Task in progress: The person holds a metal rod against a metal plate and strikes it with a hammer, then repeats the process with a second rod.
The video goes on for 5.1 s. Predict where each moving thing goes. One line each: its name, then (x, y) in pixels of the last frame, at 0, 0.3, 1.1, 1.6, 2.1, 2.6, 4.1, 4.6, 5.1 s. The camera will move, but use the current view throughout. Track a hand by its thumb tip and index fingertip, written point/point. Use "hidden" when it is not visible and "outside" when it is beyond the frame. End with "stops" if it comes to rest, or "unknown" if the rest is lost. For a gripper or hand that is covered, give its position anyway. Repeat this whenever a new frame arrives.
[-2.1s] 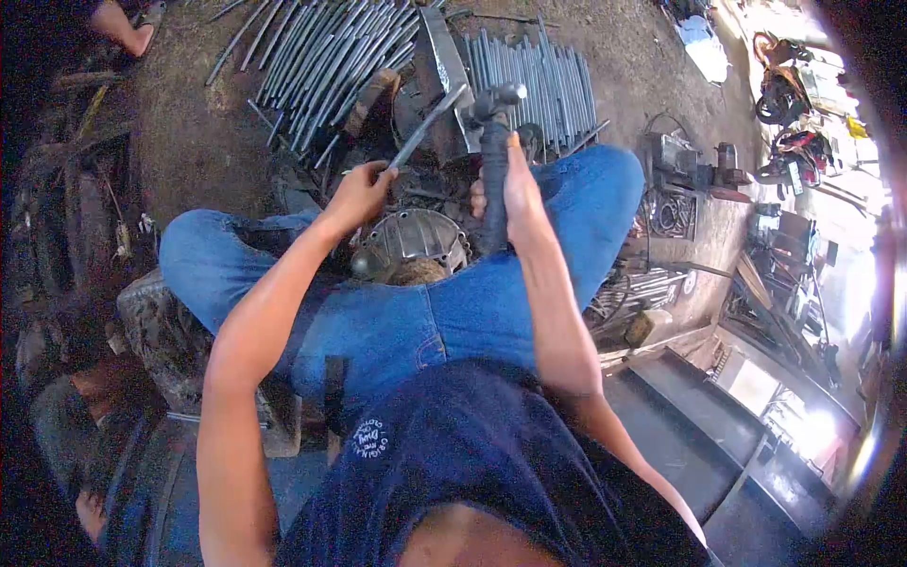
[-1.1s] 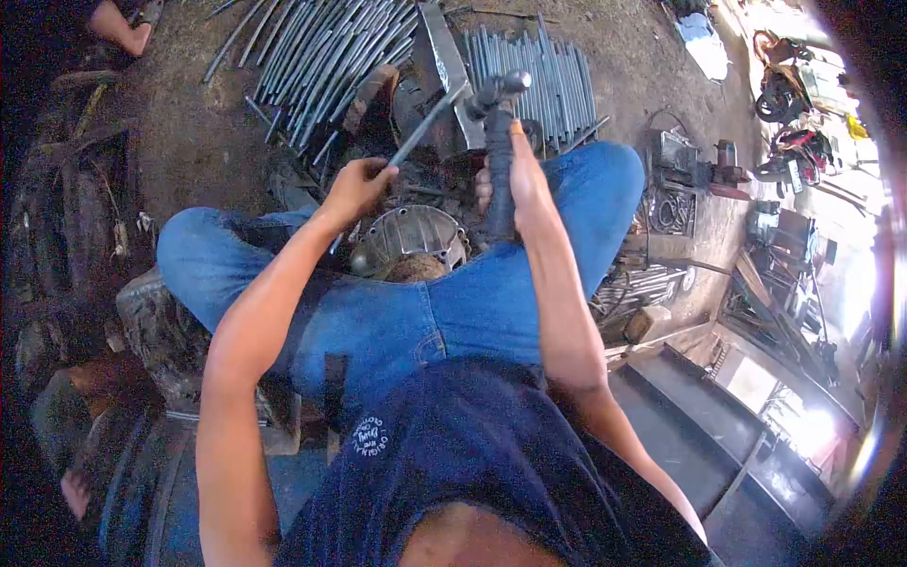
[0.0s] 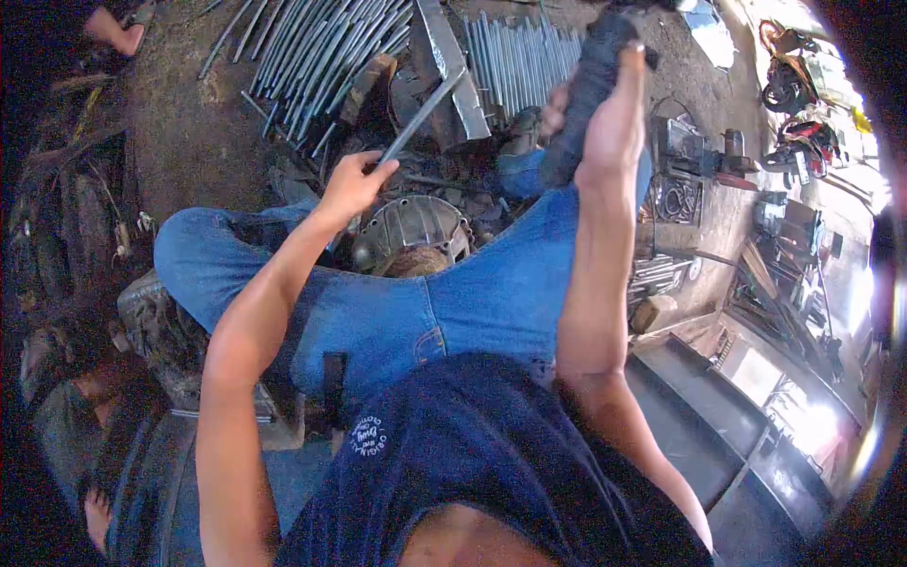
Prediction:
hammer with black wrapped handle: (592, 82) (481, 102) (611, 62) (487, 141) (601, 59) (495, 145) (626, 65) (540, 89) (515, 108)
right hand: (636, 51)/(569, 85) (509, 75)/(490, 110) (643, 43)/(577, 60) (497, 132)/(488, 159) (642, 57)/(571, 65) (510, 128)/(490, 159) (670, 54)/(603, 59) (555, 67)/(531, 100) (495, 89)/(492, 104)

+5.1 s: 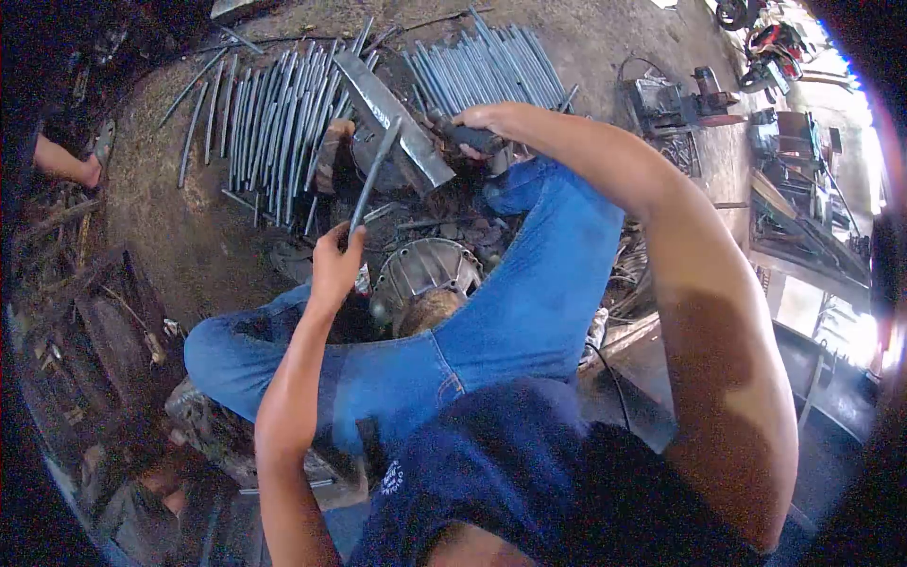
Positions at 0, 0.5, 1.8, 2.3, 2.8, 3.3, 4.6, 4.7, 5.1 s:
hammer with black wrapped handle: (471, 137) (441, 125) stops
metal rod: (373, 176) (373, 177) (372, 177) (362, 163) (336, 148) (326, 144) (396, 144) (396, 144) (408, 142)
left hand: (361, 230)/(351, 227) (361, 228)/(352, 230) (360, 228)/(345, 223) (350, 219)/(339, 214) (333, 230)/(331, 213) (336, 256)/(315, 223) (414, 310)/(418, 280) (411, 308)/(414, 281) (416, 312)/(404, 288)
right hand: (446, 125)/(448, 141) (423, 120)/(439, 138) (454, 83)/(480, 71) (424, 76)/(447, 67) (362, 106)/(333, 133) (287, 111)/(261, 128) (429, 28)/(231, 71) (434, 26)/(221, 77) (351, 112)/(225, 88)

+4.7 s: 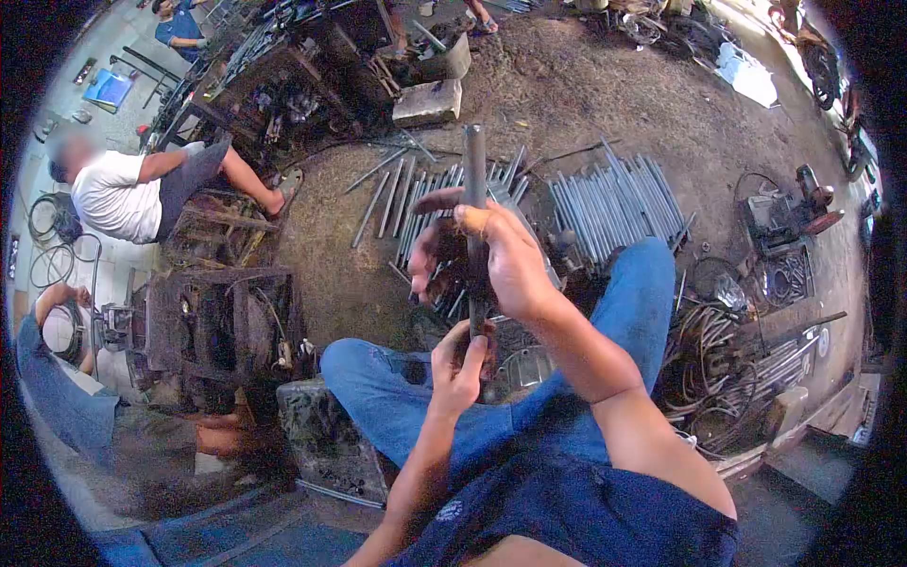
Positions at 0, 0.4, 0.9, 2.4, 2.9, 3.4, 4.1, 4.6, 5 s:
metal rod: (476, 241) (482, 241) (494, 244) (493, 244) (497, 246) (499, 247) (378, 295) (358, 252) (399, 187)
left hand: (483, 334)/(490, 323) (486, 339)/(484, 325) (480, 348)/(503, 341) (497, 359)/(507, 355) (496, 358)/(497, 346) (489, 350)/(484, 335) (335, 313)/(326, 289) (322, 280)/(320, 237) (301, 207)/(316, 172)
right hand: (461, 207)/(417, 208) (443, 226)/(418, 211) (461, 231)/(422, 208) (456, 235)/(430, 216) (461, 235)/(434, 223) (467, 226)/(433, 216) (418, 292)/(419, 246) (409, 295)/(416, 289) (433, 263)/(441, 279)

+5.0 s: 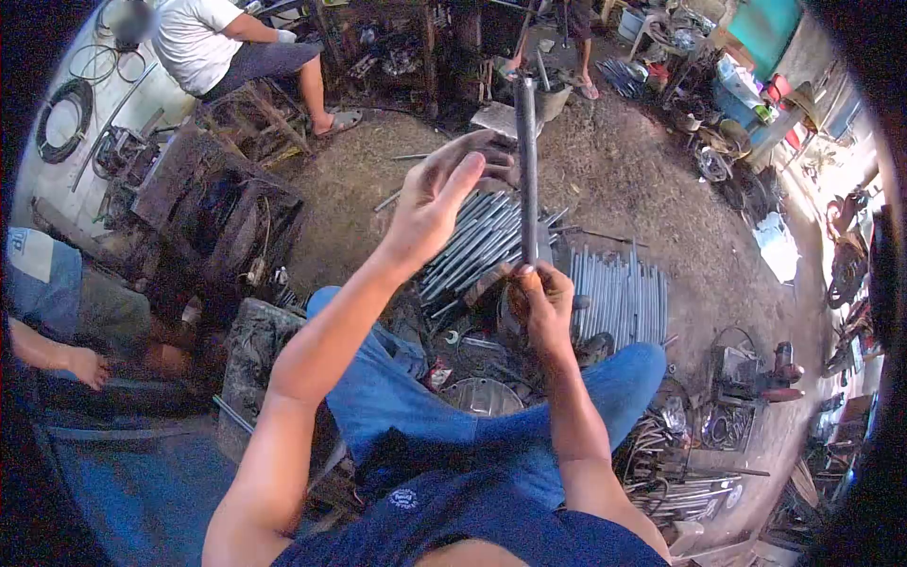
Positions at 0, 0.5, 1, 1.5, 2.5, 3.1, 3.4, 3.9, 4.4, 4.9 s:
metal rod: (529, 191) (525, 201) (511, 203) (500, 205) (514, 208) (514, 207) (519, 208) (504, 250) (481, 332) (474, 293)
left hand: (477, 156)/(492, 137) (534, 170)/(560, 167) (533, 177)/(544, 162) (502, 169)/(524, 152) (522, 183)/(542, 168) (512, 178)/(536, 160) (522, 178)/(537, 162) (510, 181)/(500, 168) (398, 237)/(403, 241) (394, 224)/(404, 233)
right hand: (525, 265)/(514, 282) (523, 285)/(491, 295) (503, 286)/(490, 284) (503, 288)/(479, 293) (514, 286)/(490, 290) (520, 280)/(502, 295) (529, 276)/(503, 295) (510, 256)/(499, 269) (480, 316)/(475, 324) (465, 260)/(457, 268)

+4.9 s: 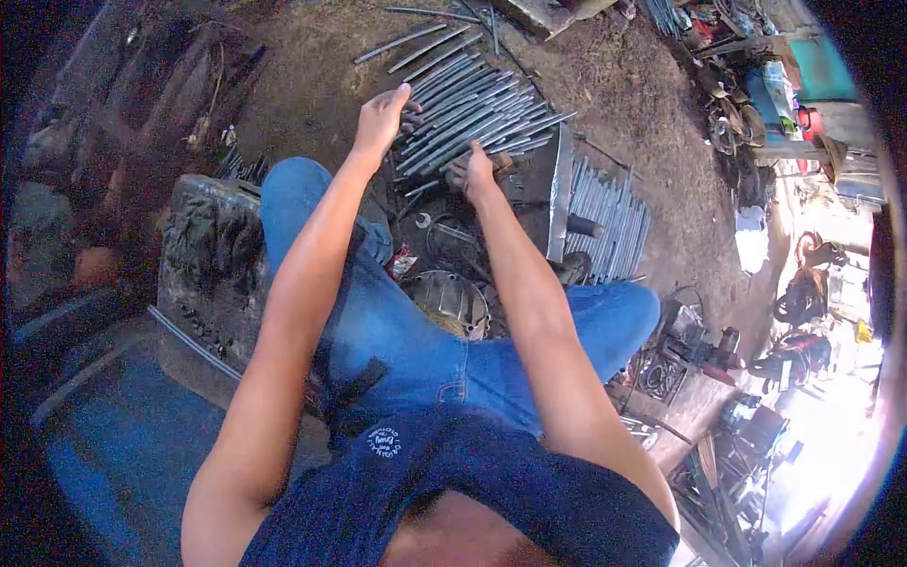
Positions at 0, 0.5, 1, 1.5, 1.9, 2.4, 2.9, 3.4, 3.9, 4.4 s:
left hand: (405, 85)/(413, 99) (420, 94)/(424, 112) (452, 137)/(434, 156) (461, 162)/(440, 165) (453, 168)/(439, 167) stops
right hand: (471, 143)/(457, 150) (478, 242)/(483, 244) (479, 249)/(483, 259) (494, 268)/(496, 274) (497, 266)/(494, 266) (490, 269)/(496, 268) stops

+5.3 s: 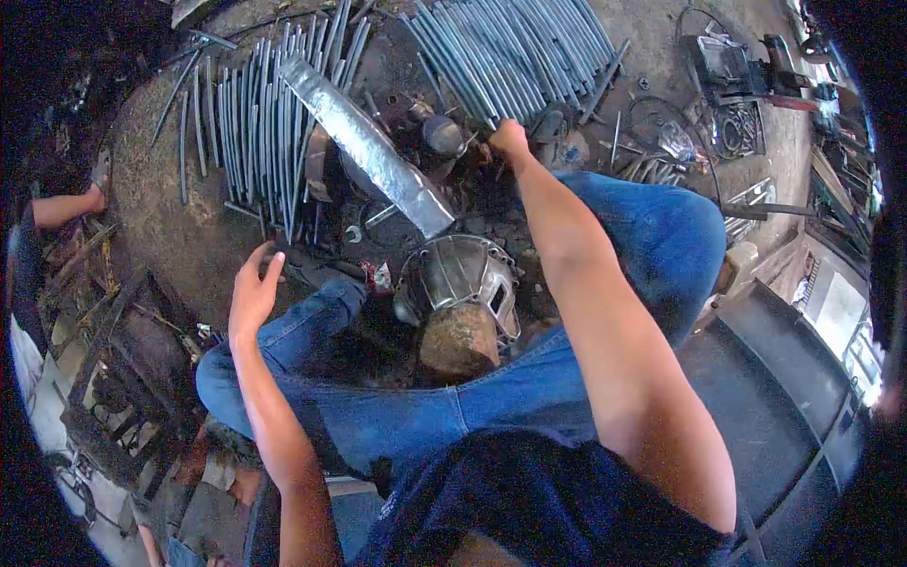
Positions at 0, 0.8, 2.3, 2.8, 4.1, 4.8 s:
metal rod: hidden hidden (465, 69) (462, 63) (250, 270) (256, 252)
right hand: (492, 136)/(499, 131) (486, 133)/(498, 124) (482, 97)/(492, 87) (455, 60)/(472, 81) (348, 293)/(362, 265) (349, 291)/(357, 261)

